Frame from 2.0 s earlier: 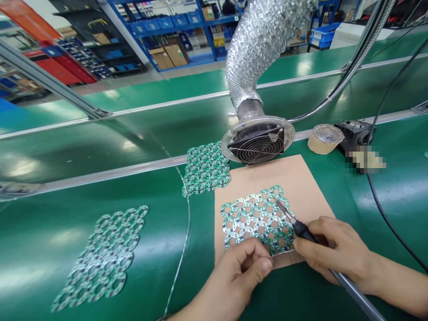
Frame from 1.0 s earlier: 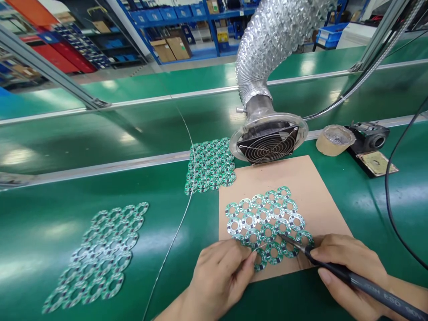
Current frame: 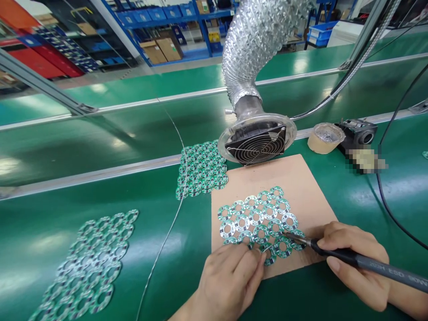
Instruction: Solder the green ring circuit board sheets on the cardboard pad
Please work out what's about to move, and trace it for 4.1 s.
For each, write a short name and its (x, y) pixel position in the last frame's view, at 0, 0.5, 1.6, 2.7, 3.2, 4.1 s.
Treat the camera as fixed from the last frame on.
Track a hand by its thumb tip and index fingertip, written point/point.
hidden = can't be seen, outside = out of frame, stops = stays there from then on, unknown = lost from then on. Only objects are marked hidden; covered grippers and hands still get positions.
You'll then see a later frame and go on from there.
black soldering iron: (351, 258) (354, 254) (350, 249) (347, 255) (344, 256) (341, 242)
long silver solder wire: (167, 236) (171, 232) (175, 225) (175, 225) (175, 224) (175, 220)
left hand: (260, 256)/(258, 268) (265, 253)/(265, 266) (266, 248)/(265, 259) (267, 241)/(263, 255) (268, 239)/(266, 251) (267, 237)/(266, 244)
right hand: (335, 258)/(324, 252) (339, 255)/(330, 248) (334, 251)/(325, 246) (328, 254)/(319, 244) (326, 254)/(316, 243) (329, 244)/(320, 238)

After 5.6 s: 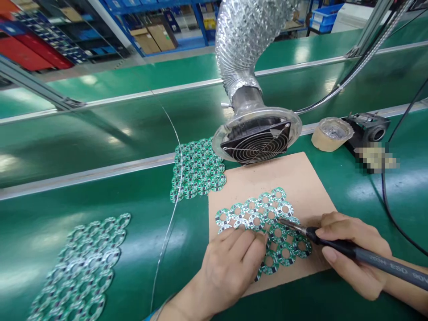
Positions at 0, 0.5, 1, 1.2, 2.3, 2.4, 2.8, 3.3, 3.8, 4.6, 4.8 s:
black soldering iron: (350, 251) (330, 258) (329, 259) (329, 261) (342, 234) (348, 243) (347, 251) stops
long silver solder wire: (168, 228) (167, 232) (167, 232) (167, 232) (171, 224) (173, 221) (173, 225) (174, 222) (174, 221) stops
left hand: (262, 240)/(260, 252) (259, 239)/(254, 256) (257, 239)/(255, 253) (254, 239)/(255, 251) (249, 235)/(254, 240) (253, 238)/(261, 243) (260, 237)/(263, 245) (264, 249)/(264, 254) (263, 249)/(264, 254) (266, 242)/(264, 249) (265, 240)/(264, 246)
right hand: (328, 250)/(318, 239) (311, 257)/(301, 246) (311, 256)/(300, 247) (311, 258)/(300, 247) (322, 233)/(317, 221) (326, 240)/(320, 230) (326, 249)/(320, 241) (325, 253)/(316, 245) (324, 254)/(316, 246) (323, 253)/(316, 245) (323, 251)/(316, 241)

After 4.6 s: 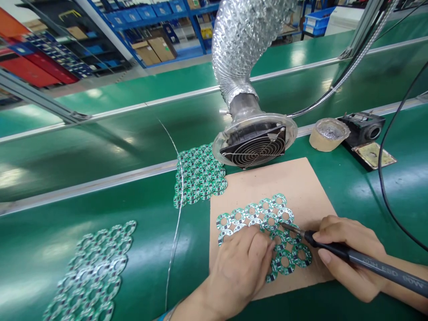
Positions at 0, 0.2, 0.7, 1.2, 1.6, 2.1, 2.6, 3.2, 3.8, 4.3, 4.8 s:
black soldering iron: (344, 251) (344, 251) (341, 253) (337, 251) (336, 252) (335, 236) (330, 234) (330, 236) (314, 247) stops
long silver solder wire: (179, 225) (178, 223) (178, 221) (178, 219) (178, 218) (177, 216) (180, 211) stops
left hand: (269, 244)/(267, 251) (267, 241)/(267, 247) (268, 240)/(268, 243) (267, 233)/(267, 238) (270, 230)/(270, 235) (265, 219)/(265, 224) (264, 223)/(265, 227) (267, 223)/(265, 227) (254, 220)/(252, 225) (257, 222)/(255, 225) (256, 220)/(255, 224)
right hand: (325, 253)/(317, 244) (324, 250)/(317, 241) (322, 250)/(314, 243) (318, 247)/(311, 240) (318, 249)/(311, 241) (318, 236)/(309, 226) (314, 233)/(305, 224) (313, 234)/(303, 225) (298, 245)/(290, 232) stops

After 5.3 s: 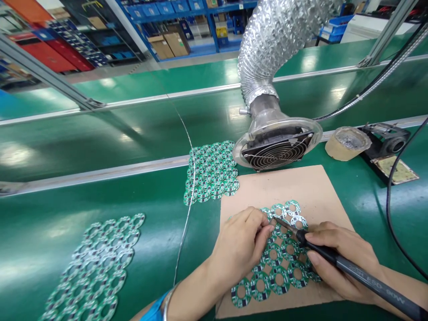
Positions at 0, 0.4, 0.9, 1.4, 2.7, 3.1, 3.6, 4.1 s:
black soldering iron: (334, 259) (331, 268) (339, 247) (353, 240) (346, 249) (343, 250) (343, 249) (344, 235)
long silver solder wire: (190, 209) (190, 212) (192, 201) (192, 198) (191, 201) (191, 204) (191, 203) (187, 209)
left hand: (267, 226)/(266, 229) (290, 258)/(285, 266) (266, 237)/(266, 246) (261, 230)/(259, 240) (266, 222)/(265, 229) (266, 219)/(265, 224) (268, 216)/(268, 221) (250, 221)/(249, 227)
right hand: (315, 255)/(308, 241) (313, 259)/(297, 251) (319, 236)/(308, 231) (330, 237)/(323, 228) (326, 245)/(318, 232) (321, 243)/(313, 230) (323, 242)/(315, 230) (320, 230)/(313, 218)

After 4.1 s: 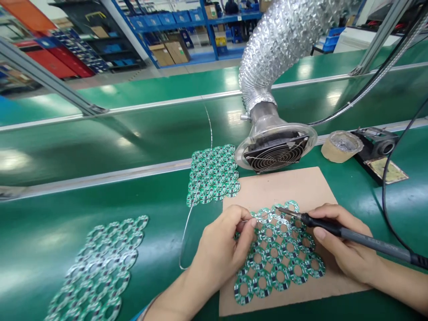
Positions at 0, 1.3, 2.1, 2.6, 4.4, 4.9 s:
black soldering iron: (340, 231) (328, 249) (329, 250) (331, 249) hidden (336, 257)
left hand: (251, 221)/(250, 227) (256, 229)/(257, 229) (259, 229)/(260, 230) (261, 233)/(261, 234) (248, 230)/(251, 232) (251, 235)/(253, 237)
right hand: (317, 228)/(311, 217) (308, 245)/(299, 231) (311, 248)/(302, 235) (313, 249)/(304, 236) unknown

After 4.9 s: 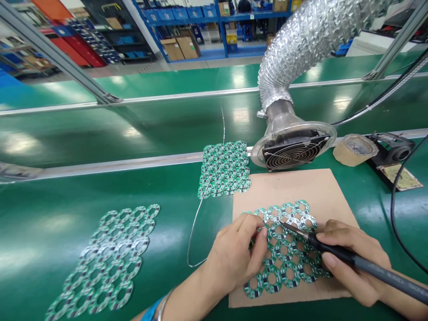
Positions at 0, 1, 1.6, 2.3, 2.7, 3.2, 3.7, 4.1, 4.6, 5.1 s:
black soldering iron: (350, 259) (351, 269) (355, 273) (358, 275) (362, 274) (358, 274) (357, 278) (361, 277) (342, 284) (339, 285)
left hand: (261, 231)/(264, 233) (274, 237)/(276, 240) (278, 242)/(278, 244) (279, 243)/(279, 244) (278, 243)/(284, 237) (272, 249)/(281, 247) (274, 248)/(280, 249) (270, 245)/(275, 247) (262, 243)/(269, 245) (263, 243)/(270, 246)
right hand: (329, 256)/(319, 241) (328, 265)/(320, 253) (330, 268)/(322, 256) (334, 271)/(324, 260) (339, 271)/(328, 260) (336, 274)/(325, 263) (335, 278)/(323, 265) (339, 275)/(328, 263) (320, 277)/(309, 263) (318, 277)/(307, 263)

